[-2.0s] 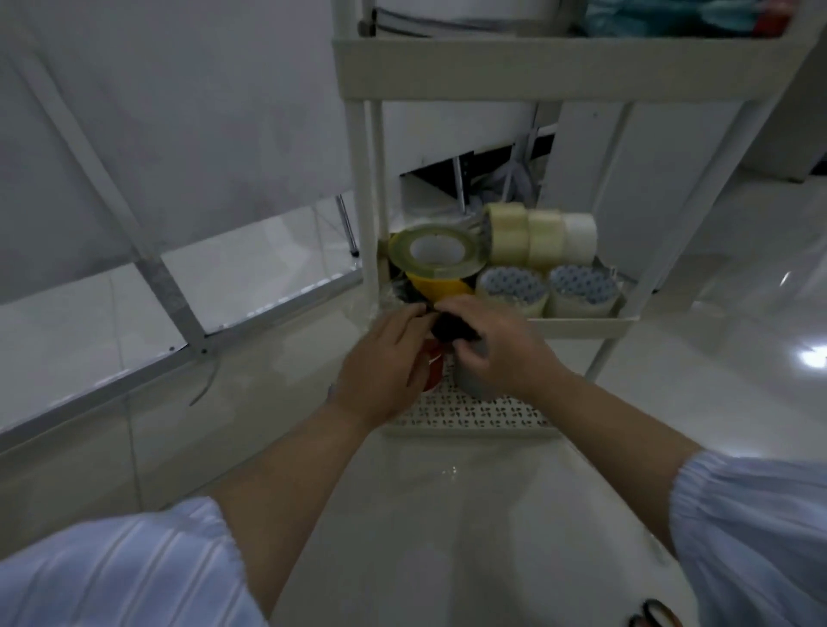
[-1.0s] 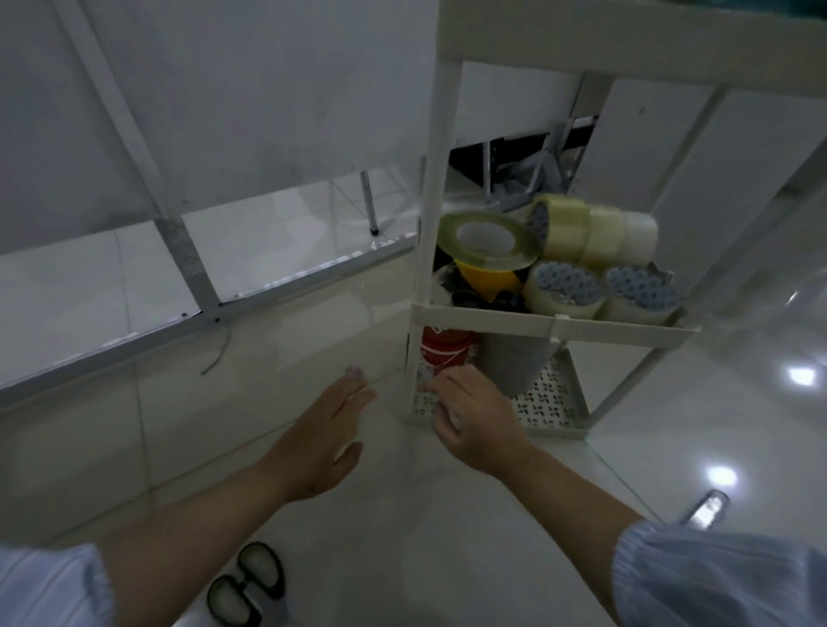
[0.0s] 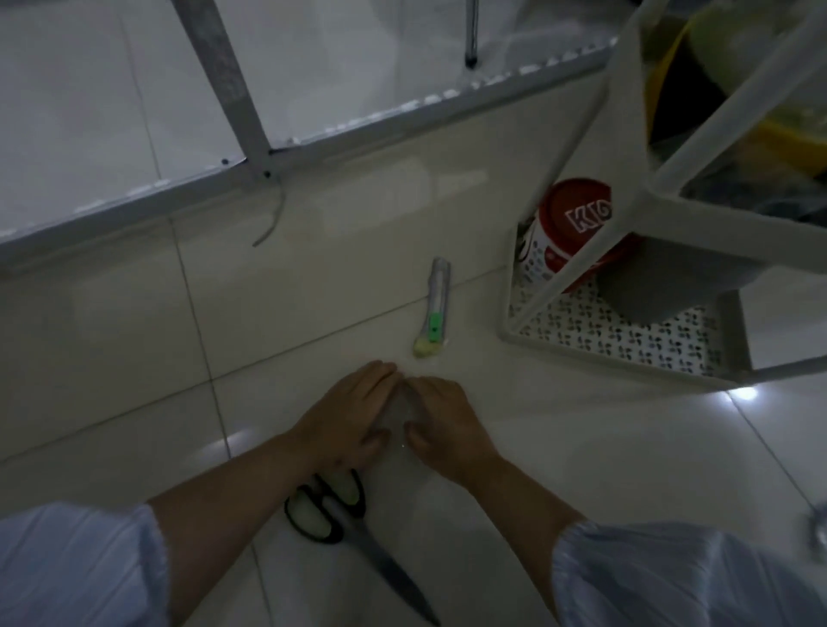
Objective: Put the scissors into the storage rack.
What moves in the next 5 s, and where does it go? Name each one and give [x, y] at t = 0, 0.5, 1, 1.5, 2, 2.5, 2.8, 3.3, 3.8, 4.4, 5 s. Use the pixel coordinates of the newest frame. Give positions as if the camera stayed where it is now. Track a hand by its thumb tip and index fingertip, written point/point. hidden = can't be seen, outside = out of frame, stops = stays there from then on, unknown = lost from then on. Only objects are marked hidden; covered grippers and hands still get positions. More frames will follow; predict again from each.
black and green scissors: [353, 530] [355, 532] [408, 457] hidden hidden hidden hidden hidden hidden hidden hidden
left hand: [391, 426]/[399, 371] [330, 545]/[345, 453] [388, 460]/[380, 366] unknown
right hand: [405, 426]/[407, 397] [351, 546]/[364, 486] [412, 462]/[403, 402] unknown

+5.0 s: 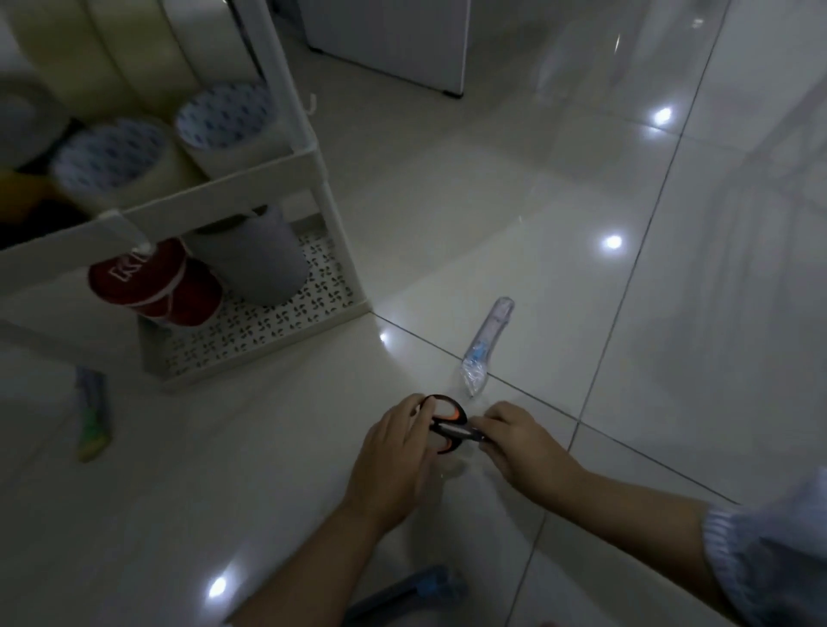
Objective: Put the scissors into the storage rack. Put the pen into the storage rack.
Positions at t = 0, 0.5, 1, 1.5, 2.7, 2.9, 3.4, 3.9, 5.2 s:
black and orange scissors: [463, 430] [37, 128] hidden hidden hidden hidden hidden hidden hidden
green pen-style cutter: [92, 414] [92, 414] [92, 414] [92, 414] [92, 414] [92, 414] [92, 414] [75, 412] hidden
left hand: [432, 446]/[429, 403] [155, 206]/[128, 121] unknown
right hand: [483, 456]/[470, 437] [245, 174]/[243, 160] unknown

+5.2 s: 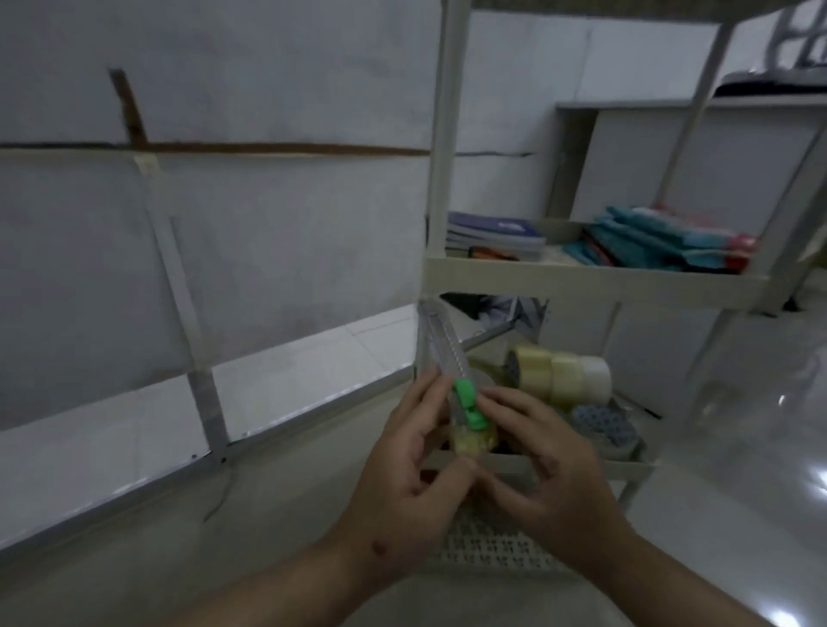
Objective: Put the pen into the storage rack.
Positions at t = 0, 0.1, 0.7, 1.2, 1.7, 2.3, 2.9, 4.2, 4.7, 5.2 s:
green pen-style cutter: [456, 375] [512, 349] [585, 240] [563, 243] hidden hidden hidden [566, 256] stops
blue pen-style cutter: outside outside outside outside outside outside outside [778, 404] [678, 215] [590, 238]
left hand: [481, 451]/[458, 363] [536, 423]/[506, 327] [591, 242]/[573, 232] [545, 256]/[528, 266] [672, 300]/[635, 252] outside/[693, 579] outside [806, 489]/[794, 408] [689, 258]/[699, 203] [575, 245]/[566, 264]
right hand: [464, 452]/[465, 387] [521, 433]/[524, 364] [553, 262]/[563, 242] [566, 247]/[569, 260] [661, 319]/[653, 294] outside/[748, 612] outside [805, 461]/[814, 404] [650, 279]/[669, 205] [582, 236]/[598, 237]

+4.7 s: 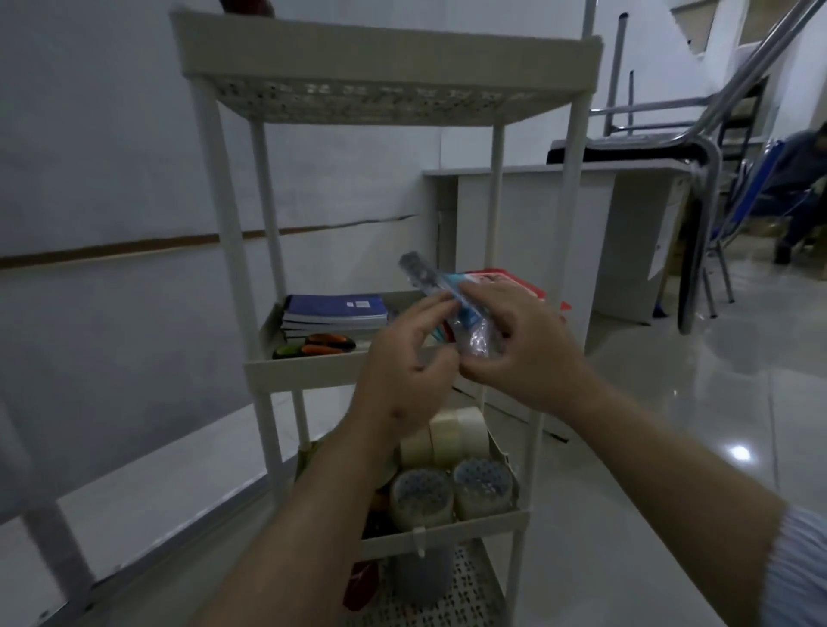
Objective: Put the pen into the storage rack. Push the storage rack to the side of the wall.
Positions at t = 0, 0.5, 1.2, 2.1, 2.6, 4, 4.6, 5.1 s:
blue pen-style cutter: [451, 301] [417, 315] [416, 328] stops
blue pen-style cutter: hidden hidden hidden outside outside [431, 313] [399, 313] [424, 318]
left hand: [456, 343]/[468, 288] [399, 324]/[402, 338] [422, 427]/[435, 393] outside outside [401, 312]/[405, 294] [397, 322]/[391, 336] [374, 213]/[370, 216]
right hand: [443, 358]/[451, 288] [407, 313]/[429, 308] [454, 459]/[444, 424] outside outside [438, 312]/[449, 299] [395, 320]/[387, 293] [409, 169]/[406, 173]

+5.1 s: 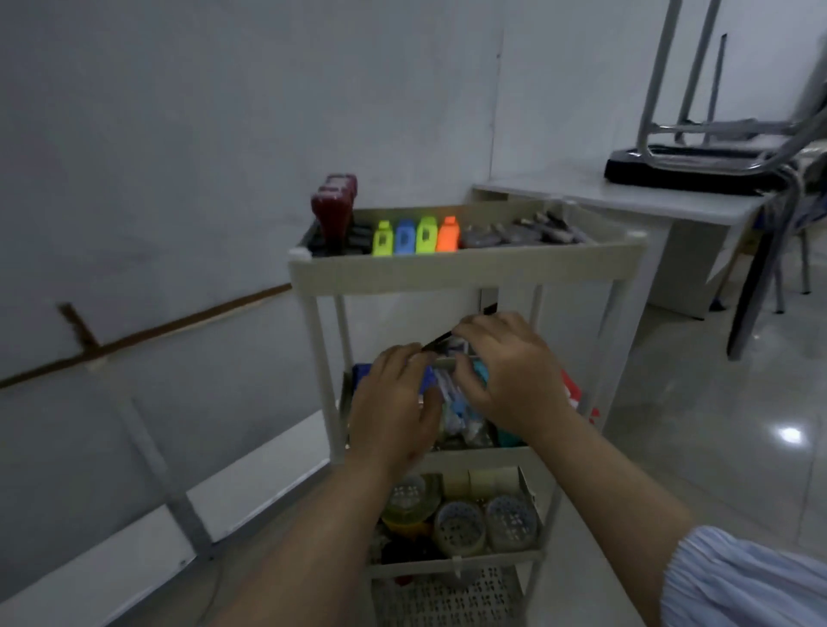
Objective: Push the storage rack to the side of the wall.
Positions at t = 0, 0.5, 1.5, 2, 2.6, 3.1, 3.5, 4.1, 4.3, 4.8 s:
white tiered storage rack: [459, 414] [459, 414] [446, 418] [435, 393] [427, 368] [407, 355] [395, 355] [385, 347] [398, 337] [377, 337]
left hand: [433, 382]/[428, 360] [357, 166]/[335, 149] [404, 234]/[301, 232] [432, 219]/[327, 234] [442, 210]/[348, 222] [406, 191]/[343, 193] [381, 166]/[320, 190] [396, 199]/[322, 201] [413, 200]/[343, 197] [380, 194]/[321, 193]
right hand: [462, 352]/[459, 334] [572, 211]/[562, 198] [589, 235]/[576, 240] [535, 205]/[517, 206] [503, 190]/[490, 192] [491, 198]/[489, 190] [472, 188]/[460, 184] [440, 174]/[428, 173] [453, 163]/[440, 170] [452, 177]/[437, 173]

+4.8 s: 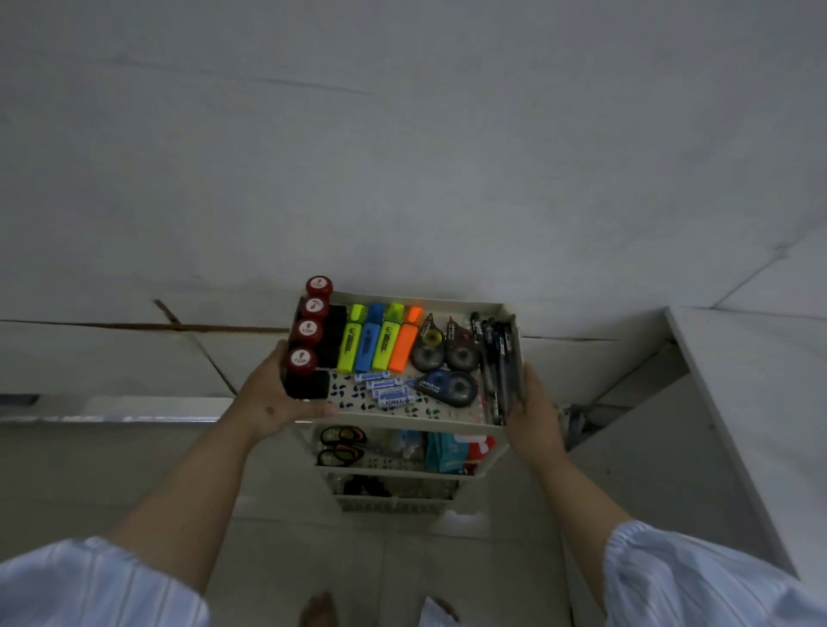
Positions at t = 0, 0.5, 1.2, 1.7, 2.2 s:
white tiered storage rack: [403, 407] [387, 387] [409, 376] [397, 367] [400, 375]
left hand: [343, 414]/[317, 348] [332, 387]/[309, 327] [354, 375]/[332, 318] [348, 373]/[322, 322] [343, 370]/[304, 310]
right hand: [510, 393]/[506, 364] [510, 381]/[499, 350] [523, 369]/[519, 338] [514, 346]/[501, 319] [506, 339]/[503, 341]

